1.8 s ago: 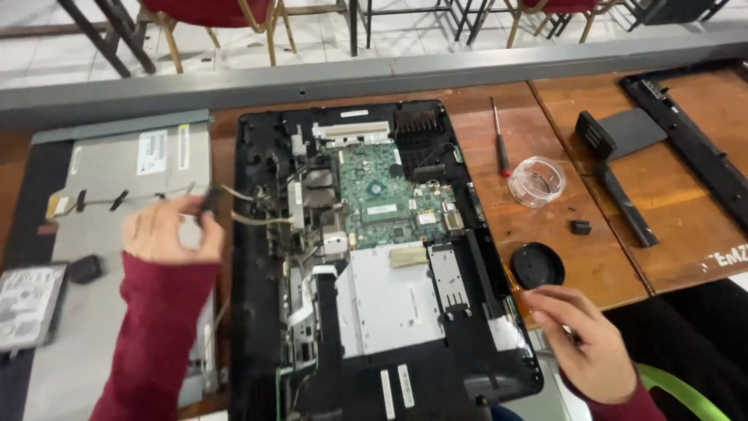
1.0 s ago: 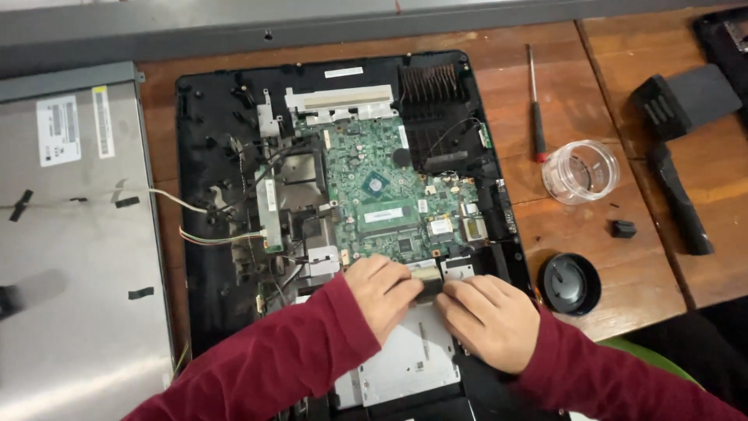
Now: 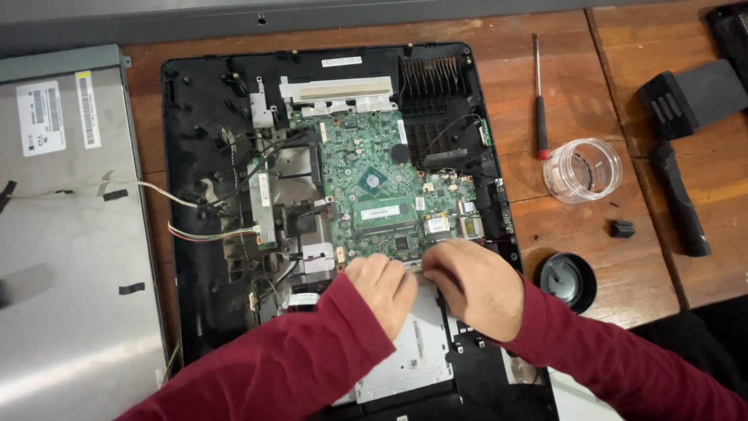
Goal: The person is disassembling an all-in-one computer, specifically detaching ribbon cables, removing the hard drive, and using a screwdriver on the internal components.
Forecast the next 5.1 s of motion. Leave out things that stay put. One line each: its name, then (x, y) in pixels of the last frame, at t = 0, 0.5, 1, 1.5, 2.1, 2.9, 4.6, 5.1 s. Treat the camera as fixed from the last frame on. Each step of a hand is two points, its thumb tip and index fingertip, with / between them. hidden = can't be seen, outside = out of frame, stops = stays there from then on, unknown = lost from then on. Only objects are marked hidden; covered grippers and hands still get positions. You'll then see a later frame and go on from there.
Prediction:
left hand: (396, 279)/(400, 283) (393, 272)/(392, 280) (401, 260)/(391, 258) (395, 276)/(397, 265) (382, 279)/(394, 265) (392, 279)/(391, 250) unknown
right hand: (432, 269)/(430, 271) (428, 275)/(426, 268) (421, 261)/(422, 254) (431, 275)/(428, 262) (432, 280)/(429, 263) (446, 281)/(443, 248) (689, 329)/(695, 320) (626, 250)/(642, 217)

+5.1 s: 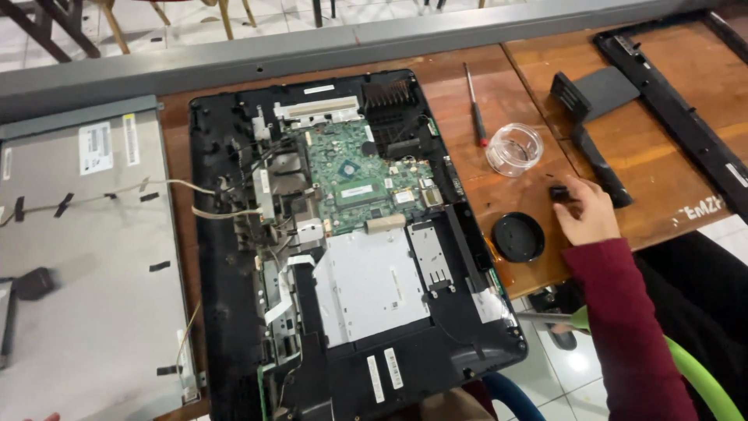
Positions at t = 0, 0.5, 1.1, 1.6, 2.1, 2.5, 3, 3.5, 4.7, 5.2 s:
2.5-inch hard drive: (5, 316) (5, 316) (5, 316) (5, 316) outside outside (160, 321) (405, 324) (365, 295) (373, 287)
silver metal drive tray: (372, 282) (372, 282) (372, 282) (372, 282) (372, 282) (372, 282) (372, 282) (372, 282) (372, 282) (386, 247)
right hand: (560, 205)/(565, 177) (539, 231)/(546, 233) (559, 223)/(565, 226) (557, 219)/(566, 226) (558, 215)/(566, 219) (554, 218)/(560, 222) (558, 217)/(560, 218) (456, 328)/(414, 307) (540, 220)/(534, 209) (455, 199)/(445, 185)

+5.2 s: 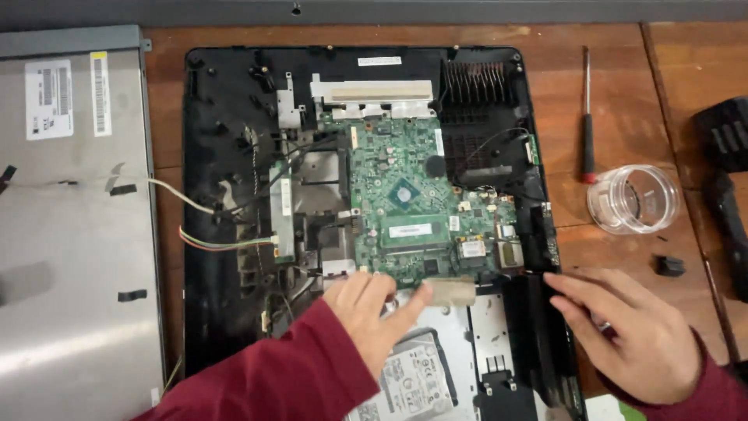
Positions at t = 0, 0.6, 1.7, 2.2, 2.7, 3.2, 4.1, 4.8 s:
orange-handled screwdriver: (587, 356) (587, 356) (587, 356) (587, 356) (633, 338) (733, 233) (628, 317) (605, 310)
silver metal drive tray: (435, 325) (447, 337) (453, 339) (455, 345) (439, 353) (439, 356) (436, 352) (442, 350)
left hand: (380, 322)/(423, 283) (410, 333)/(426, 308) (418, 337)/(434, 321) (433, 345)/(435, 335) (413, 357)/(428, 352) (416, 361)/(427, 351) (403, 374)/(420, 350) (404, 374)/(424, 348)
right hand: (563, 306)/(549, 278) (578, 159)/(616, 174) (599, 141)/(613, 140) (591, 397)/(610, 368) (649, 387)/(663, 362) outside (703, 340)/(679, 296) (678, 317)/(657, 285)

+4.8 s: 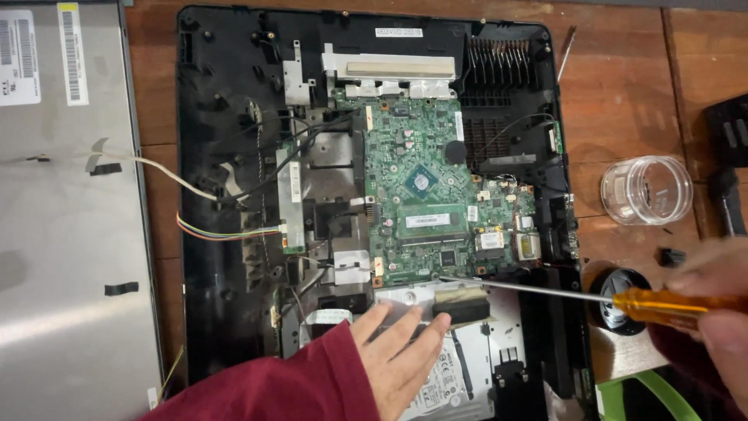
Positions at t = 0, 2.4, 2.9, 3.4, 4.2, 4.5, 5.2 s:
orange-handled screwdriver: (631, 302) (567, 343) (583, 226) (584, 167) (639, 297) (676, 349) (633, 382)
silver metal drive tray: (456, 339) (420, 328) stops
left hand: (419, 364)/(439, 338) (465, 286)/(465, 282) (464, 272)/(478, 273) (465, 259)/(463, 252) (465, 275)/(485, 271) (468, 285)/(472, 279) unknown
right hand: (699, 308)/(675, 275) outside outside outside/(724, 32) outside outside/(724, 324) outside/(671, 305)

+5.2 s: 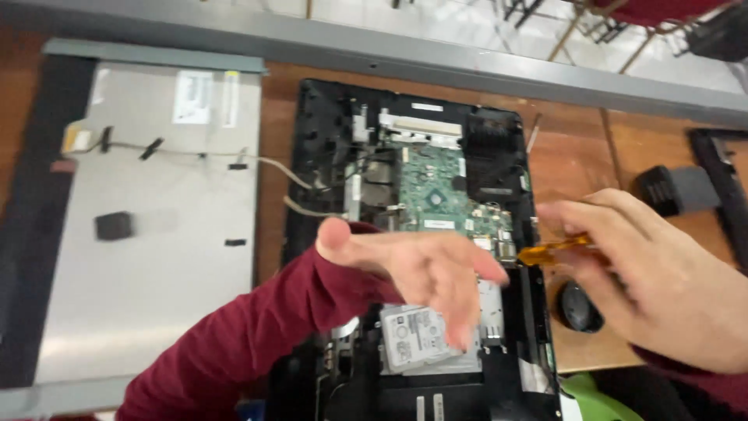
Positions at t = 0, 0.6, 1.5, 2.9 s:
orange-handled screwdriver: (540, 254) (548, 237) (547, 239) (557, 236)
left hand: (324, 222)/(449, 304) (454, 228)/(487, 246) (464, 268)/(471, 266) (473, 269)/(458, 260)
right hand: (565, 260)/(545, 209) (595, 247)/(574, 209) (571, 251)/(575, 201) (557, 259)/(589, 201)

